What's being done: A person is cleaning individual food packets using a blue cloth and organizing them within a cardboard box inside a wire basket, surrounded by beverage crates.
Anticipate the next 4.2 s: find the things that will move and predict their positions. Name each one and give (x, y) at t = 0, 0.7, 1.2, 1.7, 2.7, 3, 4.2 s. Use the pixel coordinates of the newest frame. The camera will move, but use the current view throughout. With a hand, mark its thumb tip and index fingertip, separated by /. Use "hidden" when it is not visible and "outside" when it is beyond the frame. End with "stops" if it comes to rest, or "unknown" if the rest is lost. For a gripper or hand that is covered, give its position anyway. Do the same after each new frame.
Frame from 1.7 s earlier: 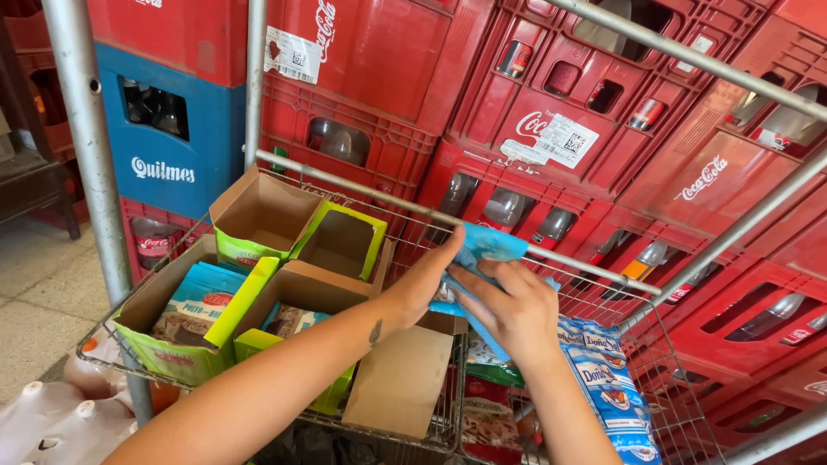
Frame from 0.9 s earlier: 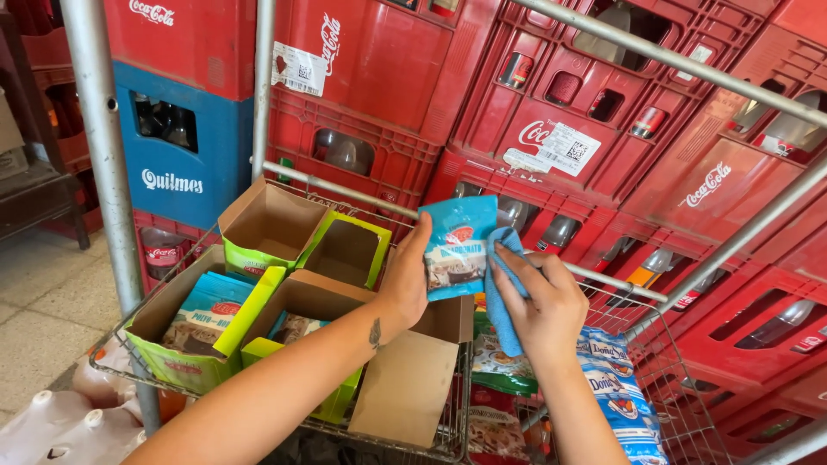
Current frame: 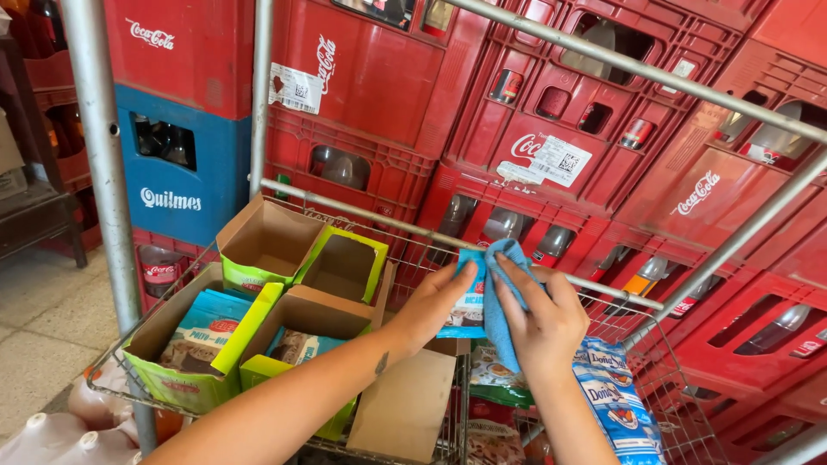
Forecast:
turquoise bicarbonate packet: (470, 294) (452, 258) (451, 268) (457, 329) (476, 294) (468, 286) (460, 268)
blue cleaning cloth: (501, 305) (479, 335) (528, 316) (515, 348) (510, 325) (498, 304) (501, 307)
left hand: (472, 263)/(492, 266) (419, 230)/(444, 234) (427, 232)/(439, 238) (483, 269)/(491, 288) (470, 281)/(484, 284) (465, 262)/(489, 271) (439, 241)/(460, 237)
right hand: (500, 275)/(501, 262) (457, 311)/(459, 295) (529, 259)/(528, 263) (492, 294)/(487, 278) (498, 278)/(499, 269) (485, 292)/(510, 271) (496, 275)/(500, 261)

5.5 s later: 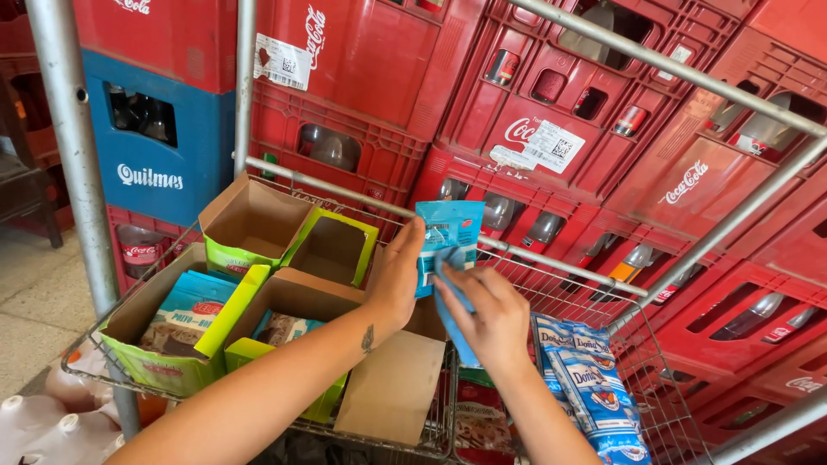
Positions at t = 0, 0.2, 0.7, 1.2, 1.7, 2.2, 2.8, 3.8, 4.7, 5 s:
turquoise bicarbonate packet: (446, 245) (448, 245) (450, 252) (454, 255) (459, 272) (455, 253) (452, 251) (464, 273) (450, 242) (453, 249)
blue cleaning cloth: (455, 310) (446, 315) (466, 304) (488, 288) (472, 299) (478, 308) (467, 317) (472, 319) (480, 306) (487, 300)
left hand: (424, 222)/(433, 213) (437, 215)/(441, 207) (434, 227)/(451, 220) (449, 230)/(466, 225) (454, 248)/(477, 242) (439, 216)/(444, 211) (428, 217)/(430, 215) (459, 243)/(479, 245) (430, 215)/(443, 204) (447, 215)/(450, 209)
right hand: (440, 283)/(443, 272) (427, 294)/(427, 284) (458, 265)/(461, 256) (493, 254)/(495, 246) (464, 267)/(463, 258) (460, 285)/(458, 275) (441, 303)/(439, 291) (455, 291)/(451, 281) (460, 276)/(464, 265) (479, 272)/(482, 263)

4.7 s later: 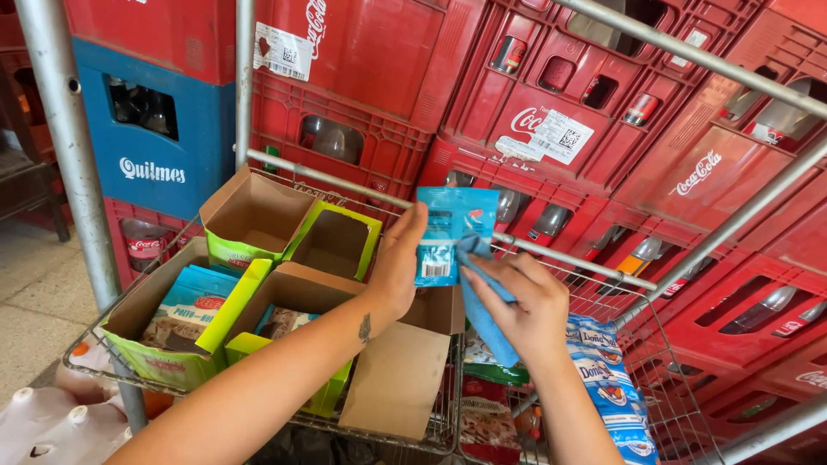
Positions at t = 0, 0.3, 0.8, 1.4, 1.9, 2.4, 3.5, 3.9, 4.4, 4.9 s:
turquoise bicarbonate packet: (452, 236) (455, 243) (461, 249) (475, 270) (452, 238) (456, 243) (467, 248) (474, 279) (453, 239) (463, 294)
blue cleaning cloth: (483, 302) (490, 296) (481, 310) (487, 306) (496, 303) (475, 305) (461, 312) (508, 290) (489, 320) (514, 335)
left hand: (431, 209)/(445, 197) (448, 209)/(452, 202) (438, 219)/(454, 216) (463, 240)/(484, 239) (426, 208)/(444, 201) (426, 210)/(451, 210) (436, 221)/(466, 223) (472, 253)/(490, 250) (428, 205)/(428, 198) (465, 239)/(482, 251)
right hand: (462, 271)/(466, 260) (482, 267)/(485, 257) (464, 279)/(463, 265) (472, 277)/(476, 266) (478, 278)/(479, 269) (460, 285)/(461, 273) (445, 287)/(447, 273) (507, 253)/(510, 247) (468, 281)/(469, 274) (492, 274)/(502, 219)

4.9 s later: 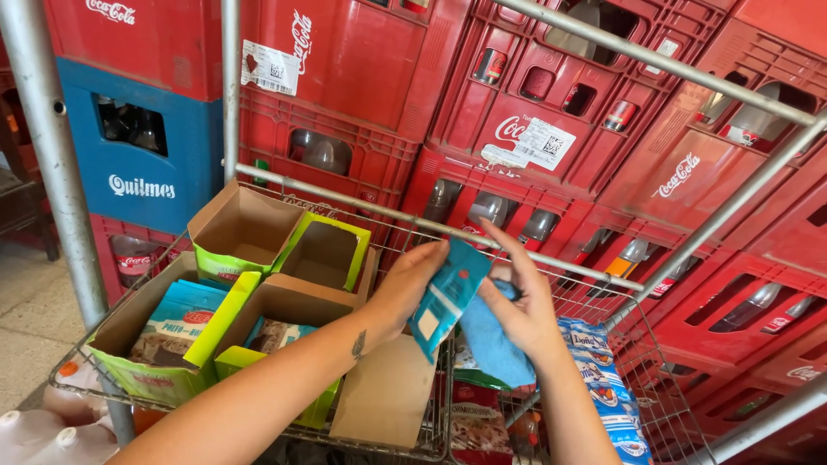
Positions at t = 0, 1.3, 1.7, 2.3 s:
turquoise bicarbonate packet: (448, 297) (462, 270) (449, 256) (499, 223)
blue cleaning cloth: (496, 336) (501, 315) (504, 329) (513, 313)
left hand: (448, 244)/(466, 256) (457, 260)/(458, 273) (437, 246)/(450, 261) (446, 247)/(449, 240)
right hand: (474, 277)/(482, 223) (483, 259)/(498, 230) (463, 269)/(467, 258) (492, 247)/(500, 259)

